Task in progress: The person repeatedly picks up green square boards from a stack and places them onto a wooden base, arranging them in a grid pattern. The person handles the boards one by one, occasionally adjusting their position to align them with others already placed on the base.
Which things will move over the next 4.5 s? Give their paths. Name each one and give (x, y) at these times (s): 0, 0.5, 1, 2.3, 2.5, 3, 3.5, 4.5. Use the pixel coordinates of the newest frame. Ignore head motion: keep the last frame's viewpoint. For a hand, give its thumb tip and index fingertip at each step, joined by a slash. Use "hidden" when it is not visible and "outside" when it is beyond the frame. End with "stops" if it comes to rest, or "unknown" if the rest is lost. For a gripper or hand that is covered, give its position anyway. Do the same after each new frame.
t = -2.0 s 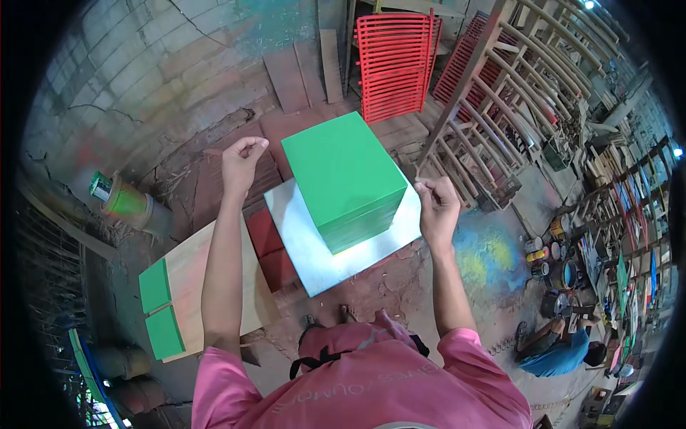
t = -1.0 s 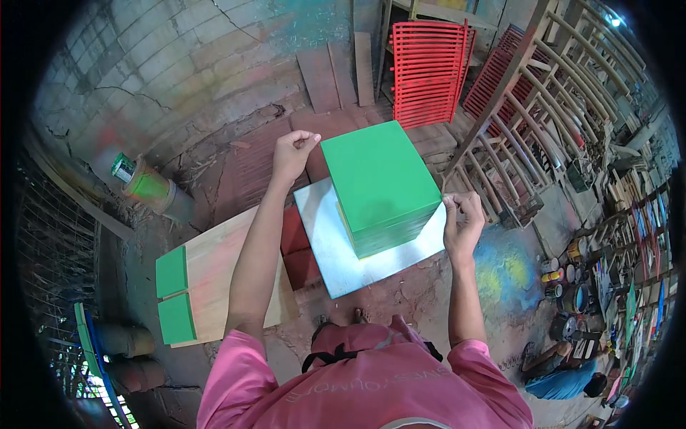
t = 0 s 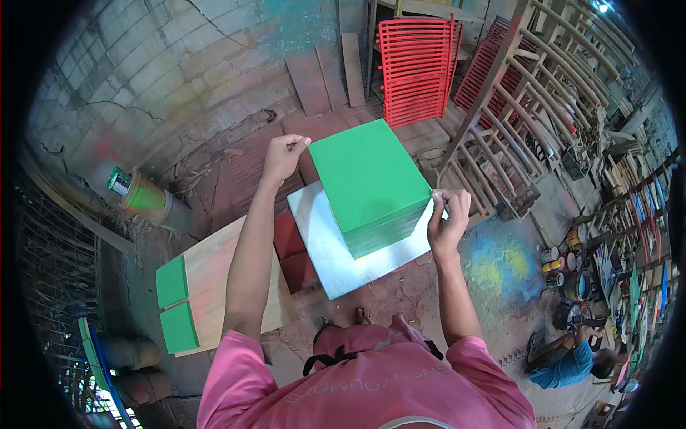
green square board: (369, 174) (366, 179) (363, 184) (357, 170) (353, 169) (254, 187) (208, 281) (202, 263)
left hand: (308, 140)/(307, 142) (301, 150)/(302, 153) (291, 164)/(292, 168) (242, 280)/(248, 280) (239, 288)/(242, 290) (219, 343)/(223, 344) (277, 409)/(282, 407) (268, 424)/(272, 421)
right hand: (438, 196)/(439, 195) (439, 191)/(440, 191) (425, 229)/(415, 233) (401, 202)/(403, 206) (406, 198)/(407, 198) (320, 219)/(328, 204) (242, 277)/(243, 276) (226, 258)/(226, 258)

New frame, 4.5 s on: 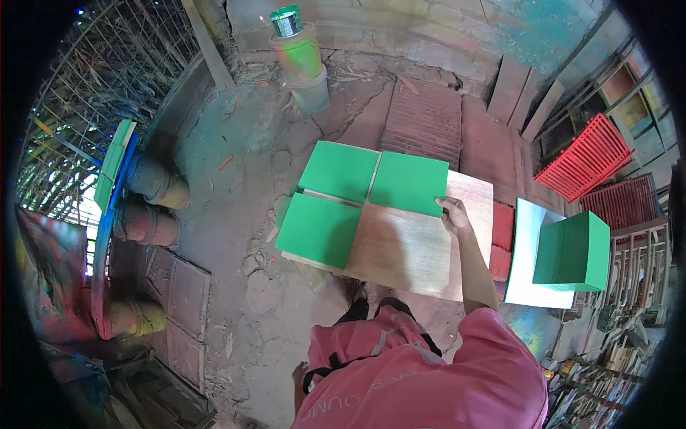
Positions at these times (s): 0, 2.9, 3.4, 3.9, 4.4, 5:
right hand: (439, 201)/(436, 200) (457, 186)/(440, 202) (461, 267)/(462, 269) (495, 356)/(495, 363) (544, 362)/(546, 362) (484, 241)/(477, 248)

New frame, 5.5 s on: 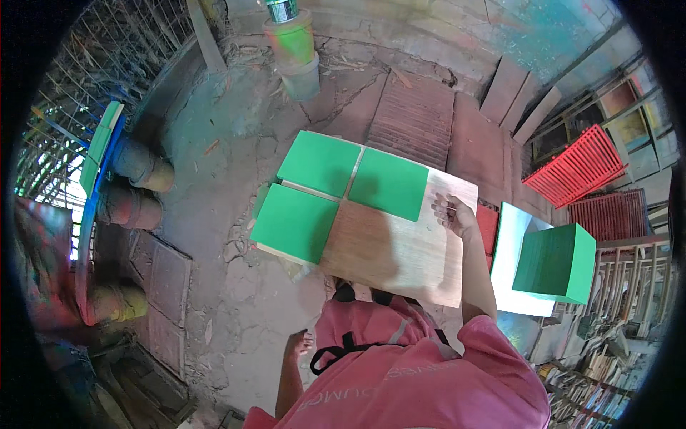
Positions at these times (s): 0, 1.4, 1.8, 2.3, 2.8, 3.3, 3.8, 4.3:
left hand: (306, 330)/(311, 336) (317, 346)/(321, 352) (321, 350)/(325, 356) (326, 327)/(324, 333) (418, 234)/(415, 231) (413, 222)/(408, 231) stops
right hand: (446, 195)/(439, 199) (437, 169)/(435, 170) (431, 169)/(430, 169) (434, 171)/(435, 171) (431, 170)/(430, 168) (425, 171)/(427, 169) stops

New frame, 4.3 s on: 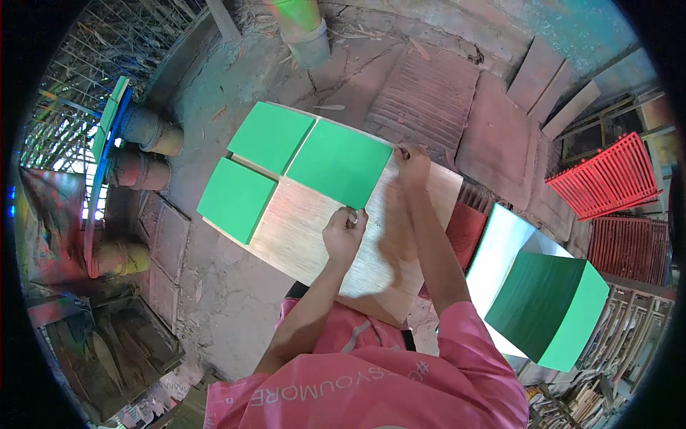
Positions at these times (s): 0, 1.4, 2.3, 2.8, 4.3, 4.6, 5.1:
left hand: (361, 212)/(353, 220) (362, 212)/(353, 223) (361, 211)/(353, 223) (361, 211)/(353, 222) (312, 340)/(307, 344) (334, 341)/(328, 343) (500, 300)/(500, 303)
right hand: (396, 150)/(400, 149) (400, 150)/(402, 146) (397, 148)/(400, 146) (396, 147)/(400, 147) (394, 375)/(396, 368) (377, 368)/(379, 370) (471, 403)/(464, 405)

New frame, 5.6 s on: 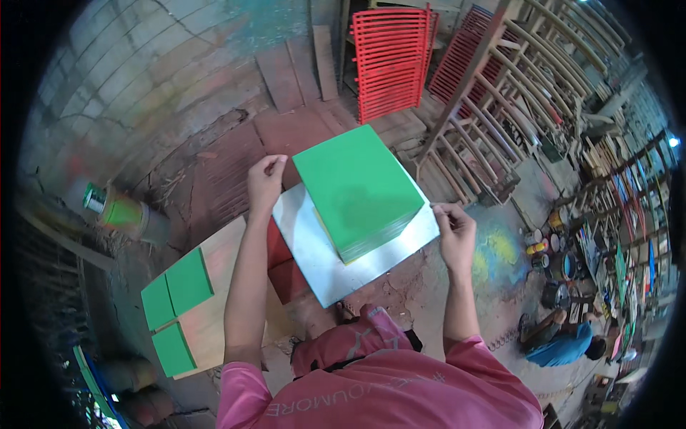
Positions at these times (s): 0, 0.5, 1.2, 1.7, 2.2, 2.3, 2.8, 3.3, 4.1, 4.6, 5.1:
green square board: (357, 184) (357, 184) (357, 184) (359, 186) (357, 193) (355, 196) (352, 199) (348, 198) (317, 210) (210, 327) (207, 336)
left hand: (282, 159)/(283, 158) (284, 155)/(284, 155) (287, 156)/(286, 157) (288, 154)/(289, 155) (282, 167)/(283, 169) (279, 177)/(281, 179) (255, 208)/(260, 209) (277, 310)/(280, 315) (228, 343)/(231, 344) (214, 395)/(217, 394) (246, 422)/(250, 421)
right hand: (436, 210)/(434, 209) (432, 205)/(433, 203) (431, 204)/(434, 204) (431, 204)/(433, 203) (431, 203)/(433, 202) (432, 203)/(434, 202) (383, 257)/(368, 265) (370, 244)/(375, 258) (361, 256)/(360, 255) (246, 339)/(247, 331) (235, 343)/(237, 342)

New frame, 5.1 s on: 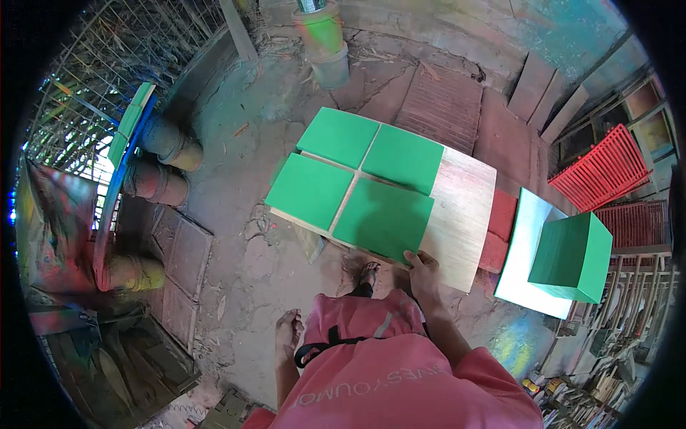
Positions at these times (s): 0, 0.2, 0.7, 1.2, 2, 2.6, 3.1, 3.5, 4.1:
right hand: (408, 254)/(406, 252) (404, 251)/(403, 250) (402, 251)/(401, 256) (413, 249)/(409, 250) (408, 249)/(407, 253) (404, 248)/(406, 250) (406, 246)/(405, 252) (415, 247)/(424, 246) (430, 343)/(435, 341)

